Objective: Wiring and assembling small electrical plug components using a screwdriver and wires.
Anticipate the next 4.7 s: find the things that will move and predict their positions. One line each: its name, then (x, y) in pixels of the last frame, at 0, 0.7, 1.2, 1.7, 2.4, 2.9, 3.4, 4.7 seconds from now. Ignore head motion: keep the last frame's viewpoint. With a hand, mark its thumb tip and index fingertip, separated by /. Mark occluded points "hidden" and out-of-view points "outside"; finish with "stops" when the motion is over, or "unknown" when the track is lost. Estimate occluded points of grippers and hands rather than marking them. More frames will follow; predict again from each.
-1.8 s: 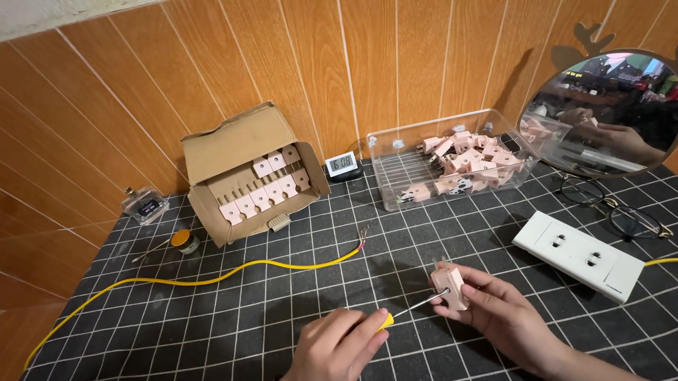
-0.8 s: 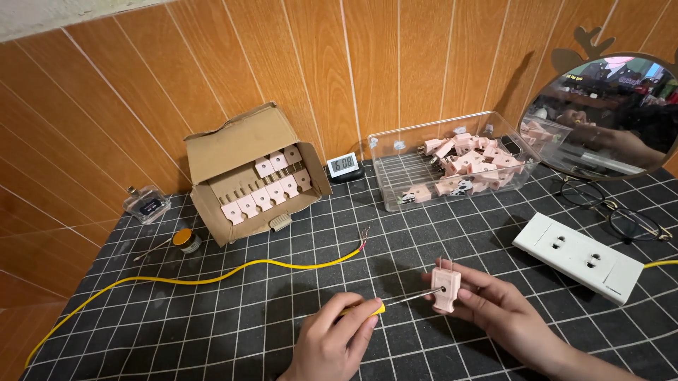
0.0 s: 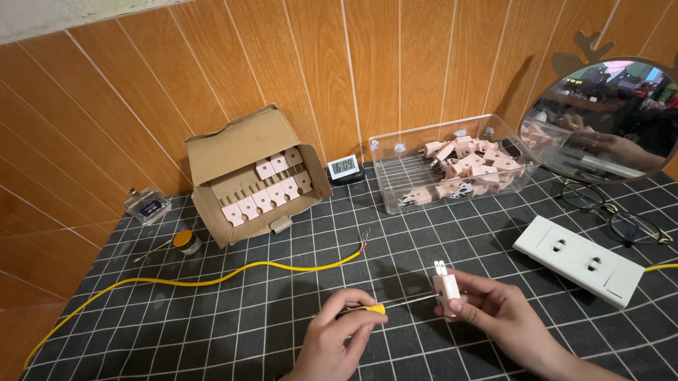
left hand: (370, 321)/(386, 322) (374, 321)/(380, 312) (374, 318)/(381, 313) (376, 323)/(383, 321) (361, 317)/(369, 301) (359, 313)/(370, 302) (356, 312)/(368, 296) (374, 319)/(387, 316)
right hand: (453, 309)/(442, 270) (451, 311)/(442, 272) (450, 312)/(439, 272) (450, 314)/(441, 274) (448, 316)/(438, 274) (448, 316)/(436, 275) (447, 319)/(438, 276) (455, 315)/(463, 277)

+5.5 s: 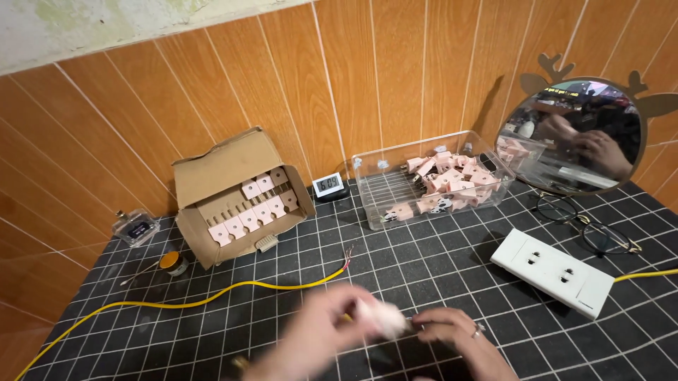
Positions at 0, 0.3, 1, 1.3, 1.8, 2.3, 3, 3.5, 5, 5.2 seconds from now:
yellow and blue screwdriver: (349, 316) (349, 316) (349, 316) (349, 316) (349, 316) (349, 316) (349, 316) (349, 316) (351, 333) (352, 333)
pink two-pin plug: (380, 319) (240, 201) (237, 196) stops
pink two-pin plug: (399, 212) (399, 212) (399, 212) (399, 212) (399, 212) (399, 212) (399, 212) (416, 213) (414, 228) (415, 222)
left hand: (382, 333)/(382, 305) (251, 214)/(247, 200) (234, 217)/(242, 206) (256, 217)/(267, 222) (375, 372)/(361, 334) (373, 374)/(365, 332) (371, 375)/(362, 335) (370, 376)/(363, 337) (337, 337)/(353, 322) (339, 338)/(355, 324)
right hand: (420, 377)/(417, 340) (426, 356)/(408, 370) (417, 370)/outside outside outside/(398, 380) (368, 196)/(382, 201) (374, 210)/(399, 208) (370, 201)/(408, 211) (413, 240)/(399, 212) (414, 232)/(397, 211)

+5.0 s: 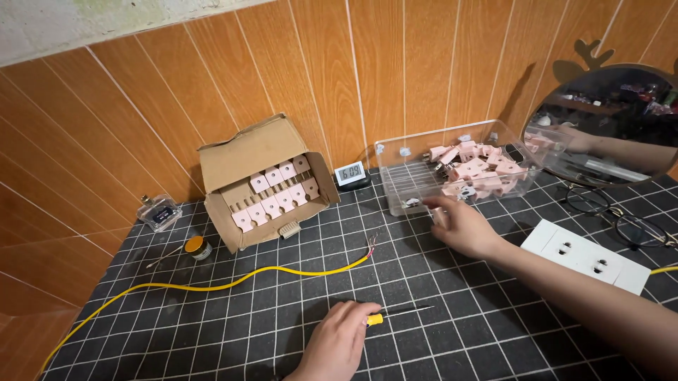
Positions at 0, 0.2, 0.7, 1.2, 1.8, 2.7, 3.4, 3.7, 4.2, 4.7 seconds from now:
pink two-pin plug: (440, 217) (440, 212) (442, 240) (445, 276) (437, 278) (440, 289) (445, 291) (446, 297) stops
right hand: (437, 230)/(423, 202) (438, 222)/(420, 201) (469, 221)/(456, 195) (439, 283)/(424, 271) (443, 290)/(418, 276) (440, 313)/(428, 288) (441, 317)/(432, 283) (442, 325)/(436, 288) (437, 326)/(432, 291) (438, 329)/(434, 297)

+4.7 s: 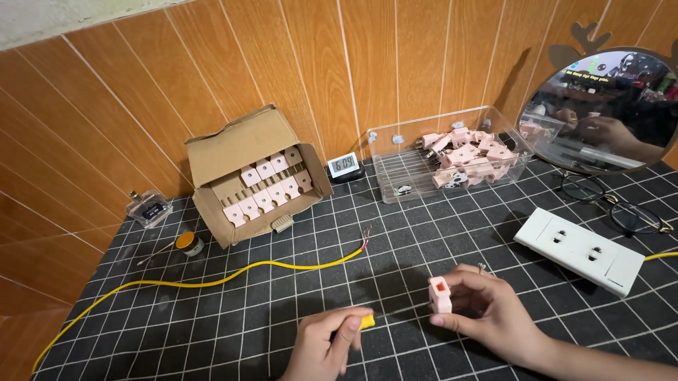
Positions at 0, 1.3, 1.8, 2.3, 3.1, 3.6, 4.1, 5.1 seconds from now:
left hand: (355, 319)/(373, 313) (353, 313)/(363, 304) (365, 320)/(371, 309) (352, 309)/(367, 307) (353, 309)/(368, 316) (364, 317)/(366, 308) (363, 318)/(369, 299) (357, 312)/(369, 310)
right hand: (433, 322)/(429, 290) (430, 327)/(428, 295) (430, 322)/(427, 290) (428, 323)/(427, 296) (427, 325)/(438, 303) (426, 324)/(433, 305) (426, 322)/(432, 301) (429, 313)/(422, 278)

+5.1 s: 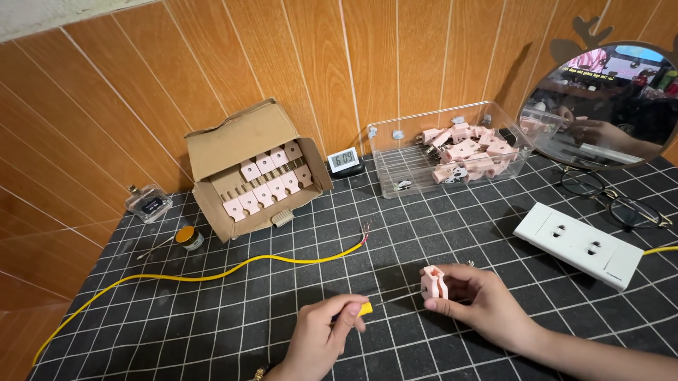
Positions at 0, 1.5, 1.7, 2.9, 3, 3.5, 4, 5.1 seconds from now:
pink two-pin plug: (433, 284) (445, 266) (436, 271) (454, 252) stops
pink plug casing half: hidden (453, 264) (447, 269) (472, 243) (474, 241) (470, 235) (455, 247) (454, 247)
right hand: (429, 308)/(421, 273) (433, 281)/(434, 271) (433, 286)/(428, 263) (466, 258)/(448, 232) (464, 237)/(457, 226) (476, 235)/(465, 216) (458, 246)/(456, 235) (439, 280)/(438, 269)

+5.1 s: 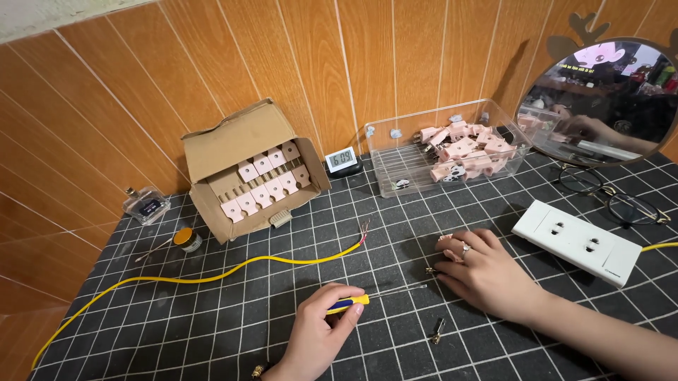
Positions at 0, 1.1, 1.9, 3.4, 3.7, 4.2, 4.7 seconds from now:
yellow and blue screwdriver: (363, 300) (360, 295) (364, 308) (368, 307) (381, 316) (362, 301) (368, 302)
metal plug pin: (431, 270) (420, 282) (435, 282) (433, 286) (430, 304) (437, 273) (434, 278)
left hand: (359, 306)/(365, 296) (356, 303)/(360, 292) (363, 310)/(368, 303) (372, 314)/(371, 296) (374, 317)/(380, 310) (361, 309)/(363, 293) (358, 309)/(370, 294)
right hand: (439, 277)/(437, 266) (427, 305)/(417, 301) (437, 284)/(424, 283) (435, 290)/(423, 283) (428, 301)/(416, 295) (441, 277)/(429, 269) (436, 284)/(427, 278)

